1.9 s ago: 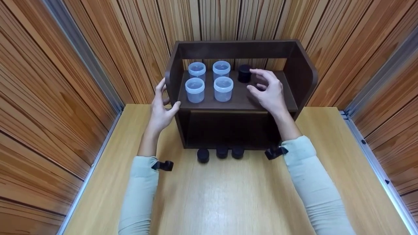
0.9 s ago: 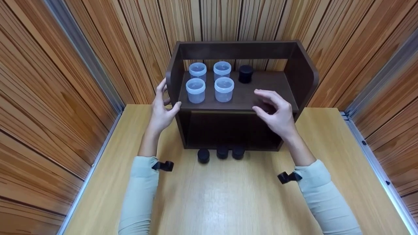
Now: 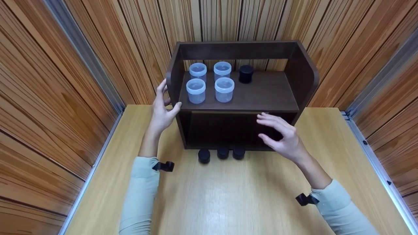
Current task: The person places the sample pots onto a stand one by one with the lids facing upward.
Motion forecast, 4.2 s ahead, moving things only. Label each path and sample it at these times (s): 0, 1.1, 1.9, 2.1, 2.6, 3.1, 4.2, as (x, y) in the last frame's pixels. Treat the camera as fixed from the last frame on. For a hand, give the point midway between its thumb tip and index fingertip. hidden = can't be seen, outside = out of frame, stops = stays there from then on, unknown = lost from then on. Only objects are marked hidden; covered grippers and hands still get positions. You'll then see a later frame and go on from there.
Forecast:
right hand: (261, 129) (252, 147) (242, 153) (241, 154) (240, 157) (240, 157) (247, 151)

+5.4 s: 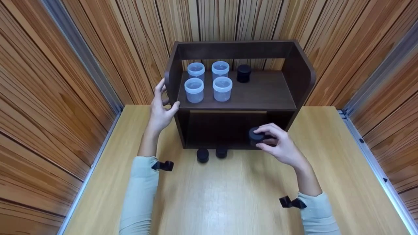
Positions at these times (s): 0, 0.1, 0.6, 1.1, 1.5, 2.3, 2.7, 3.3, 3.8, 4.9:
small black pot: (256, 136) (256, 135) (256, 126) (257, 113) (252, 103) (246, 89) stops
right hand: (259, 140) (259, 140) (260, 131) (260, 118) (255, 105) (248, 91) (248, 91) (249, 91) (250, 90) (260, 104)

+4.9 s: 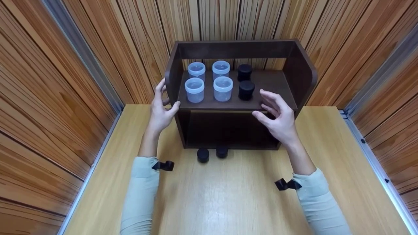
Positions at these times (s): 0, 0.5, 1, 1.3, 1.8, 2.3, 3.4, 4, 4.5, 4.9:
right hand: (260, 104) (265, 115) (260, 129) (255, 134) (249, 138) (238, 147) (224, 155) (221, 155) (222, 161) (223, 162)

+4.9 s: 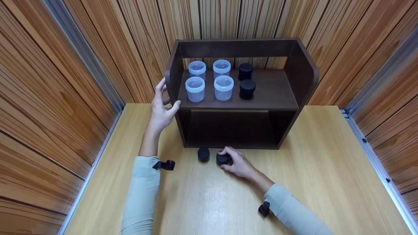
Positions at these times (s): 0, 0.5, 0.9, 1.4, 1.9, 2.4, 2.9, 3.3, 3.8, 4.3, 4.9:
small black pot: (222, 159) (221, 158) (223, 152) (226, 148) (232, 144) (246, 139) (257, 132) (267, 123) (277, 105) (279, 92) (275, 76)
right hand: (223, 161) (222, 160) (223, 154) (226, 151) (233, 149) (248, 144) (260, 138) (269, 129) (279, 110) (279, 93) (275, 76)

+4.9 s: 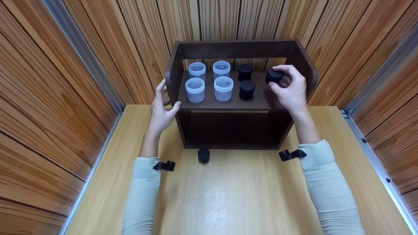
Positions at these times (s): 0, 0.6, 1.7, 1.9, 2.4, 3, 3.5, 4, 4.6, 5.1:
right hand: (275, 77) (272, 72) (271, 75) (271, 75) (272, 75) (274, 81) (273, 89) (271, 102) (272, 118) (262, 138)

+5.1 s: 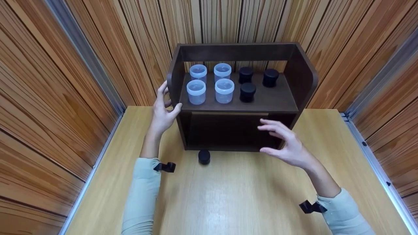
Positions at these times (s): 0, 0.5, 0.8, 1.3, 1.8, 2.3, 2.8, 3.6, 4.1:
right hand: (263, 140) (253, 148) (245, 150) (235, 156) (223, 158) (215, 157) (209, 157) (210, 163) (209, 163)

